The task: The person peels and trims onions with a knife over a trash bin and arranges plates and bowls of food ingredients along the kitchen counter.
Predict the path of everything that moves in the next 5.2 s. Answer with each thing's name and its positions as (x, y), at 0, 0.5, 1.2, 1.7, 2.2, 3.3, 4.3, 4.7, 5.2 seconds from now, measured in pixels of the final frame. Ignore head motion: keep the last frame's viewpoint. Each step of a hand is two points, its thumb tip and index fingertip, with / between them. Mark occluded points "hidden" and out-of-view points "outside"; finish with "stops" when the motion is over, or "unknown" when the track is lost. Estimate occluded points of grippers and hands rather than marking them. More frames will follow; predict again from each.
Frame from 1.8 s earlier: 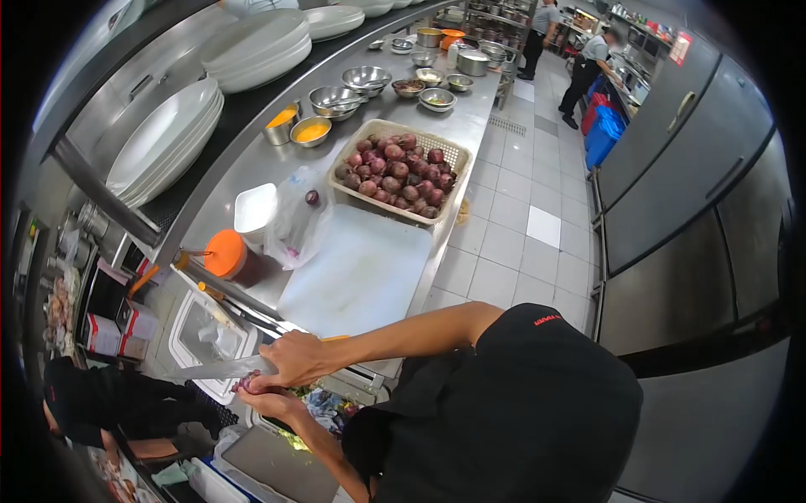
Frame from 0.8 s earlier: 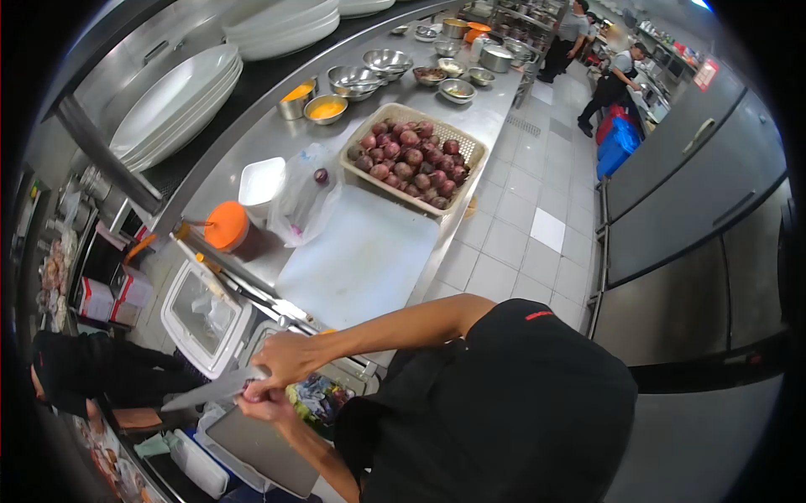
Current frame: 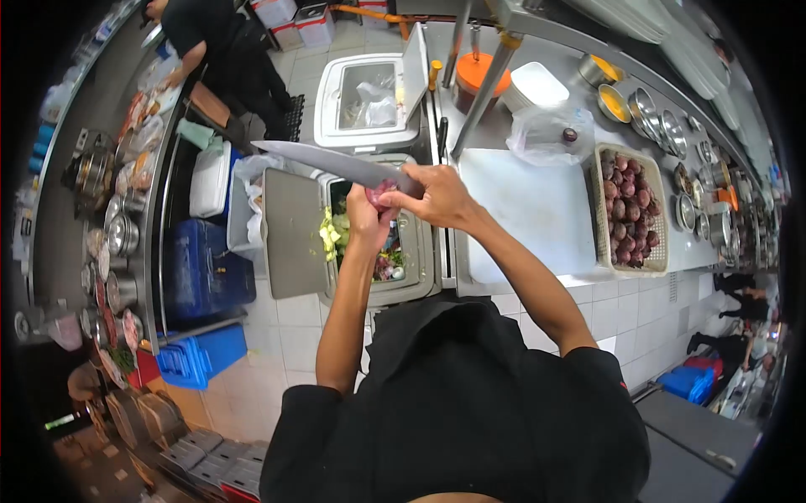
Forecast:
large chef's knife with yellow-orange handle: (368, 172) (360, 155) (358, 175) (371, 205) (378, 206) (381, 201) (404, 192) (406, 197) (439, 144)
shiny purple-red onion: (382, 195) (360, 183) (328, 184) (305, 232) (320, 222) (337, 215) (358, 213) (361, 213) (408, 180)
left hand: (363, 166)/(387, 175) (350, 176)/(367, 172) (311, 190)/(327, 179) (295, 221)/(308, 218) (311, 214)/(318, 206) (331, 211)/(341, 205) (356, 210)/(359, 201) (358, 211)/(364, 202) (398, 184)/(410, 167)
right hand: (385, 199)/(412, 187) (373, 176)/(412, 163) (377, 202)/(405, 201) (387, 221)/(399, 224) (384, 231)/(407, 227) (399, 215)/(405, 227) (412, 211)/(418, 225) (411, 215)/(420, 225) (416, 185)/(445, 179)

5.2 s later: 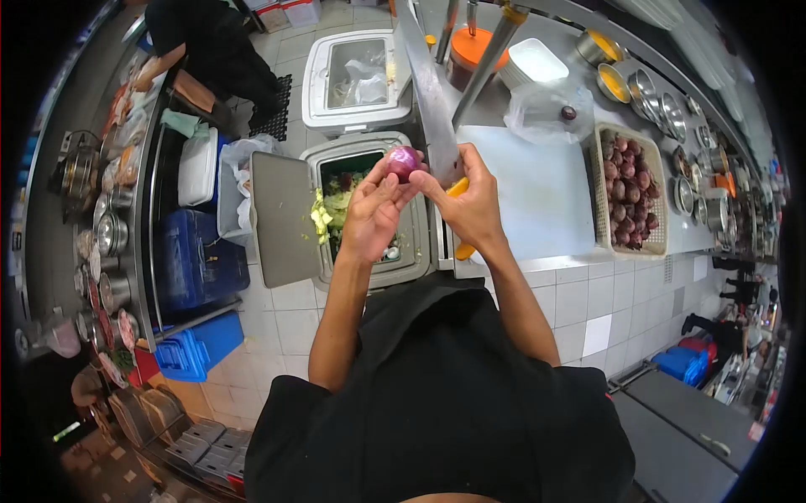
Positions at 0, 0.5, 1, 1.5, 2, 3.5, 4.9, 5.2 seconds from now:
large chef's knife with yellow-orange handle: (437, 126) (419, 129) (433, 128) (448, 115) (474, 127) (460, 132) (312, 151) (306, 148)
shiny purple-red onion: (403, 163) (396, 171) (408, 165) (419, 169) (436, 170) (397, 169) (311, 210) (318, 210)
left hand: (392, 170)/(405, 149) (372, 190)/(396, 167) (388, 184)/(410, 160) (403, 172)/(426, 156) (425, 160)/(451, 154) (390, 180)/(392, 155) (325, 230)/(290, 190) (330, 232)/(298, 182)
right hand: (412, 171)/(443, 163) (399, 190)/(433, 155) (413, 181)/(444, 160) (463, 169)/(475, 165) (479, 179)/(495, 177) (462, 158)/(456, 158) (332, 182)/(339, 178) (334, 180)/(346, 180)

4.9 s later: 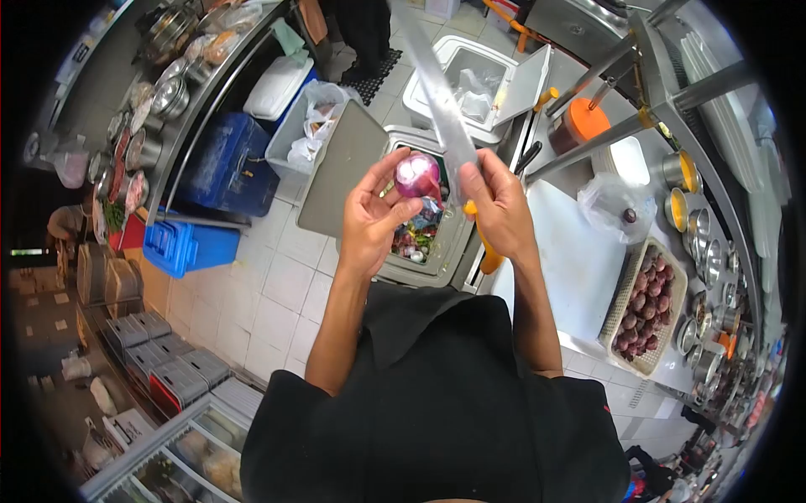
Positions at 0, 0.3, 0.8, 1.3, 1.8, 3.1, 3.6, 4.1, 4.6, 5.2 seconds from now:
large chef's knife with yellow-orange handle: (451, 128) (444, 122) (453, 134) (456, 132) (453, 136) (457, 148) (446, 145) (454, 156) (476, 138) (458, 162)
shiny purple-red onion: (417, 176) (426, 179) (431, 179) (435, 179) (435, 181) (425, 179) (394, 181) (410, 186) (438, 191) (442, 202)
left hand: (423, 200)/(405, 148) (429, 204)/(420, 146) (431, 201)/(424, 145) (435, 204)/(428, 146) (436, 205)/(428, 147) (436, 199)/(419, 150) (405, 185)/(392, 159) (415, 199)/(399, 145) (434, 203)/(432, 160) (435, 217)/(439, 169)
right hand: (457, 164)/(455, 164) (457, 164)/(459, 170) (462, 165)/(468, 174) (465, 165)/(472, 178) (461, 169)/(472, 182) (456, 191)/(470, 185) (446, 172)/(451, 179) (426, 189)/(439, 171) (452, 198)/(474, 170) (453, 222)/(478, 193)

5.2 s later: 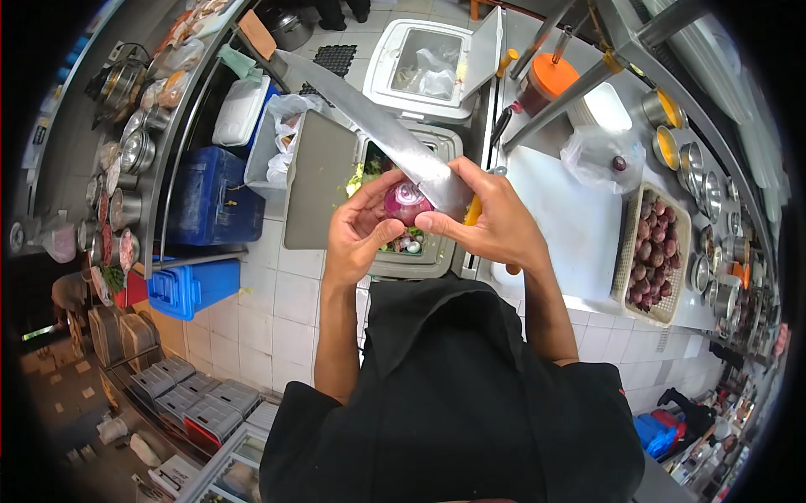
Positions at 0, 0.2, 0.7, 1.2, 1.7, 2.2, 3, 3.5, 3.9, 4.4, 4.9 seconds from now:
large chef's knife with yellow-orange handle: (413, 157) (415, 159) (421, 159) (421, 152) (418, 146) (371, 170) (365, 157) (366, 159) (374, 151) (372, 156) (386, 147)
shiny purple-red onion: (407, 202) (409, 203) (413, 203) (408, 200) (365, 199) (317, 202) (362, 193) (365, 191) (367, 188) (364, 199) (350, 207)
left hand: (402, 221)/(398, 168) (407, 221)/(401, 166) (410, 221)/(405, 165) (422, 221)/(400, 160) (351, 213)/(361, 173) (286, 210)/(308, 182) (331, 199)/(353, 171) (339, 197)/(354, 168) (342, 193)/(355, 165) (351, 208)/(353, 172) (351, 212)/(338, 179)
right hand: (421, 222)/(444, 184) (424, 222)/(447, 184) (434, 210)/(451, 192) (440, 208)/(447, 200) (423, 187)/(430, 184) (379, 189)/(397, 189) (380, 173)/(385, 180) (375, 187)/(392, 182) (379, 181)/(393, 177) (378, 189)/(391, 184) (381, 172)/(389, 178)

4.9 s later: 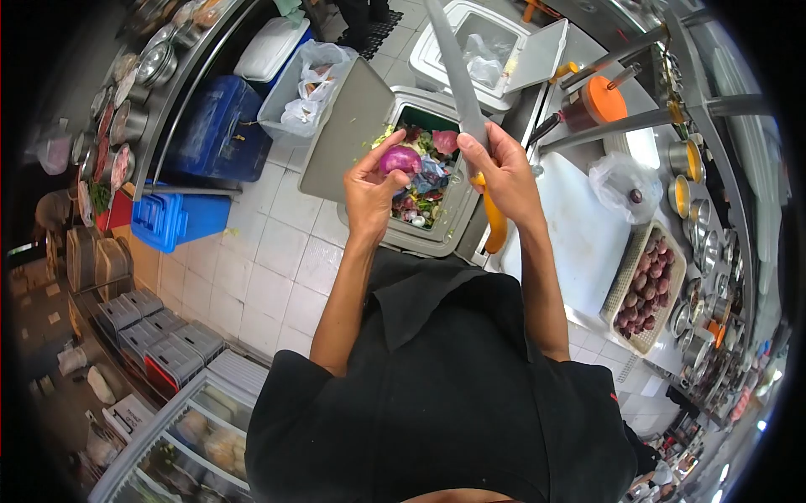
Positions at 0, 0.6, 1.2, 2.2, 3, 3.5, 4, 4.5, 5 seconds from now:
large chef's knife with yellow-orange handle: (470, 113) (437, 129) (422, 128) (451, 160) (511, 182) (556, 214) (507, 163) (505, 137) (482, 122)
shiny purple-red onion: (401, 162) (394, 166) (410, 162) (440, 147) (629, 202) stops
red onion with pinkish papery skin: hidden hidden hidden hidden (654, 251) (563, 207) (482, 192) (495, 177) (487, 171)
left hand: (413, 166)/(400, 129) (379, 155)/(393, 141) (402, 154)/(411, 139) (484, 161)/(467, 133) (644, 273)/(652, 261) (566, 174)/(568, 201) (466, 177)/(473, 167) (475, 148)/(496, 158) (480, 125)/(500, 159)
right hand: (461, 135)/(459, 144) (429, 161)/(451, 152) (440, 147)/(444, 155) (442, 192)/(468, 168) (504, 245)/(509, 231) (561, 235)/(552, 251) (489, 211)/(529, 201) (488, 181)/(532, 184) (483, 169)/(516, 159)

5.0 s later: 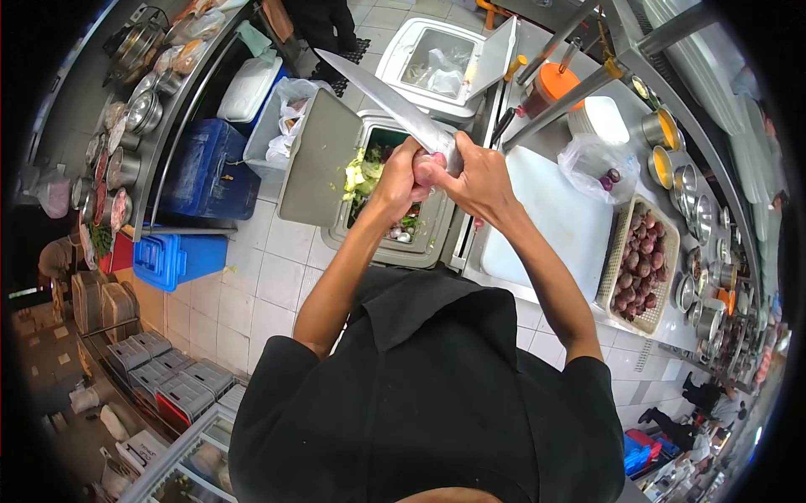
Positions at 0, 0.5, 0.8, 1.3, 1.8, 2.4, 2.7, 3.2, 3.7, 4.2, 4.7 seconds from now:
large chef's knife with yellow-orange handle: (416, 123) (402, 119) (412, 93) (374, 146) (384, 123) (385, 122) (393, 117) (389, 108) (388, 105) (396, 92) (397, 87)
red onion with pinkish papery skin: (428, 167) (420, 158) (412, 137) (375, 130) (356, 167) (378, 151) (388, 147) (401, 145) (398, 144) (394, 132) (391, 134)
left hand: (414, 127)/(439, 154) (390, 130)/(414, 130) (383, 119)/(414, 123) (352, 125)/(378, 122) (342, 155)/(363, 152) (354, 142)/(377, 132) (364, 137)/(388, 139) (376, 121)/(403, 129) (380, 108)/(405, 113) (365, 114)/(389, 115) (385, 121)/(385, 119)
right hand: (422, 166)/(457, 152) (406, 166)/(440, 160) (416, 133)/(449, 134) (386, 175)/(415, 155) (376, 159)/(419, 152) (374, 157)/(426, 151) (384, 153)/(432, 148) (394, 143)/(437, 137) (397, 137)/(422, 140) (398, 121)/(432, 119) (397, 115)/(434, 113)

